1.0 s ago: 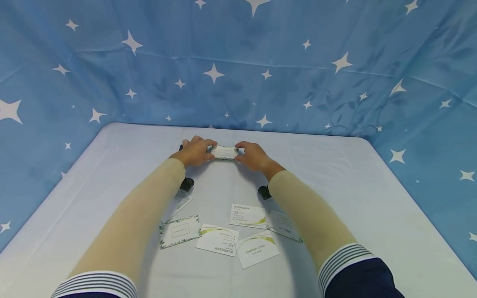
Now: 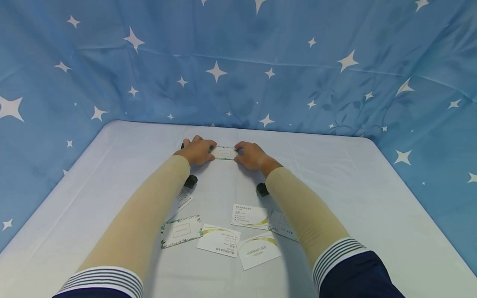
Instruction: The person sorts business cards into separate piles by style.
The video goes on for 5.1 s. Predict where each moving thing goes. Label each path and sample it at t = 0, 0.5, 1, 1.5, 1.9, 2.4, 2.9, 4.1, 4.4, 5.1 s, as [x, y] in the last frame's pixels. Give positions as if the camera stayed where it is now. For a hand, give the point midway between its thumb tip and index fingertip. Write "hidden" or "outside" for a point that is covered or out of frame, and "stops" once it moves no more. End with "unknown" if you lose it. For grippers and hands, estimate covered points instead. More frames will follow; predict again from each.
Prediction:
leaf-bordered business card: [282, 226] [282, 226] [282, 226] [282, 226] [282, 226] [288, 227] [289, 227] [279, 198] [257, 178] [227, 152]
left hand: [219, 151] [226, 149] [248, 171] [275, 208] [281, 220] [281, 226] [283, 225] [270, 194] [249, 175] [222, 150]
right hand: [238, 153] [241, 151] [269, 179] [296, 216] [301, 235] [302, 234] [303, 231] [295, 201] [272, 180] [240, 151]

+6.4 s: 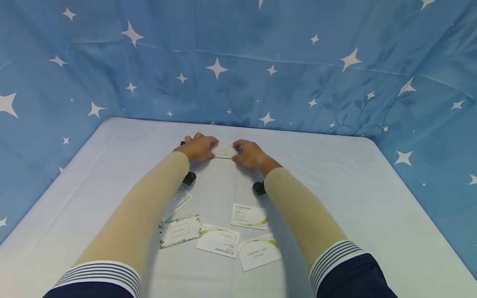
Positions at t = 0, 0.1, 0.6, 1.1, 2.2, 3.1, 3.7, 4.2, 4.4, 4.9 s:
leaf-bordered business card: [180, 231] [180, 231] [180, 231] [180, 231] [176, 237] [188, 221] [214, 182] [227, 153] stops
left hand: [220, 149] [220, 149] [217, 152] [201, 171] [184, 226] [188, 220] [208, 179] [223, 152] stops
right hand: [236, 151] [236, 150] [234, 150] [215, 167] [191, 227] [205, 211] [229, 178] [239, 153] stops

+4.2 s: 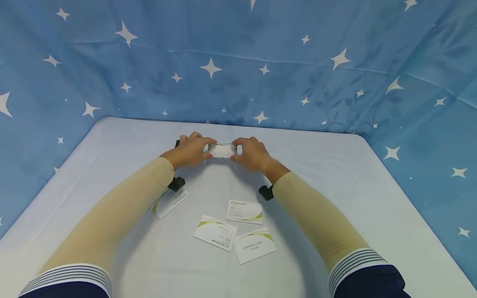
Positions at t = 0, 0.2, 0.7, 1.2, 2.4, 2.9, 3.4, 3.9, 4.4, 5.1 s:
white and gold business card: [245, 212] [245, 212] [245, 212] [245, 212] [245, 212] [245, 212] [245, 212] [246, 214] [247, 213] [252, 179]
left hand: [219, 150] [218, 147] [218, 148] [217, 148] [223, 154] [235, 182] [242, 213] [242, 214] [242, 214] [247, 180]
right hand: [234, 151] [233, 148] [232, 149] [232, 150] [233, 150] [244, 175] [255, 211] [258, 215] [258, 214] [263, 180]

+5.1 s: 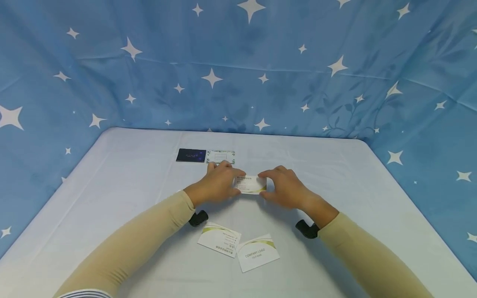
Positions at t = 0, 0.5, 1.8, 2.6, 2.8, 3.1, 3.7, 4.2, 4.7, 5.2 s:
white and gold business card: [251, 185] [250, 163] [249, 158] stops
white and gold business card: [219, 239] [219, 239] [219, 239] [219, 239] [219, 239] [219, 239] [219, 239] [225, 229] [231, 206] [242, 179]
left hand: [247, 185] [247, 163] [246, 155] [233, 188] [232, 198] [229, 212] [219, 239] [222, 228] [226, 206] [238, 179]
right hand: [263, 185] [261, 163] [260, 156] [256, 176] [252, 187] [246, 208] [238, 234] [238, 233] [247, 207] [258, 180]

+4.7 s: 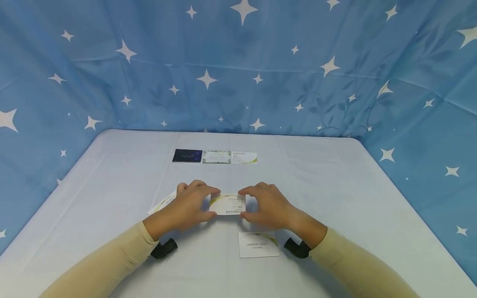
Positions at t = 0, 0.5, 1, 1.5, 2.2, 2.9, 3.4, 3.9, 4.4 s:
white and gold business card: [227, 204] [238, 178] [246, 158] stops
left hand: [222, 205] [234, 178] [243, 158] [241, 156] [241, 157] [243, 156] [249, 167] [246, 207] [246, 236]
right hand: [243, 205] [253, 179] [259, 157] [257, 156] [257, 157] [258, 157] [261, 169] [268, 212] [270, 240]

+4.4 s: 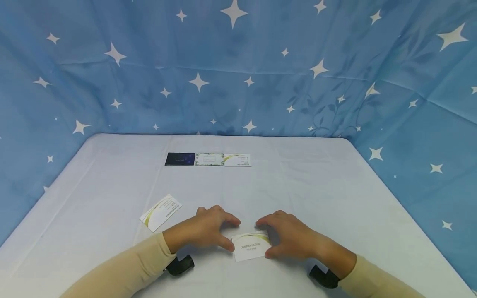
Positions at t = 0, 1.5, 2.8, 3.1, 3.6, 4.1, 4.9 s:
white and gold company logo card: [252, 247] [247, 220] [238, 161] stops
left hand: [240, 238] [239, 223] [234, 160] [234, 159] [233, 159] [233, 159] [198, 183]
right hand: [264, 241] [262, 221] [250, 159] [248, 158] [249, 159] [251, 159] [220, 181]

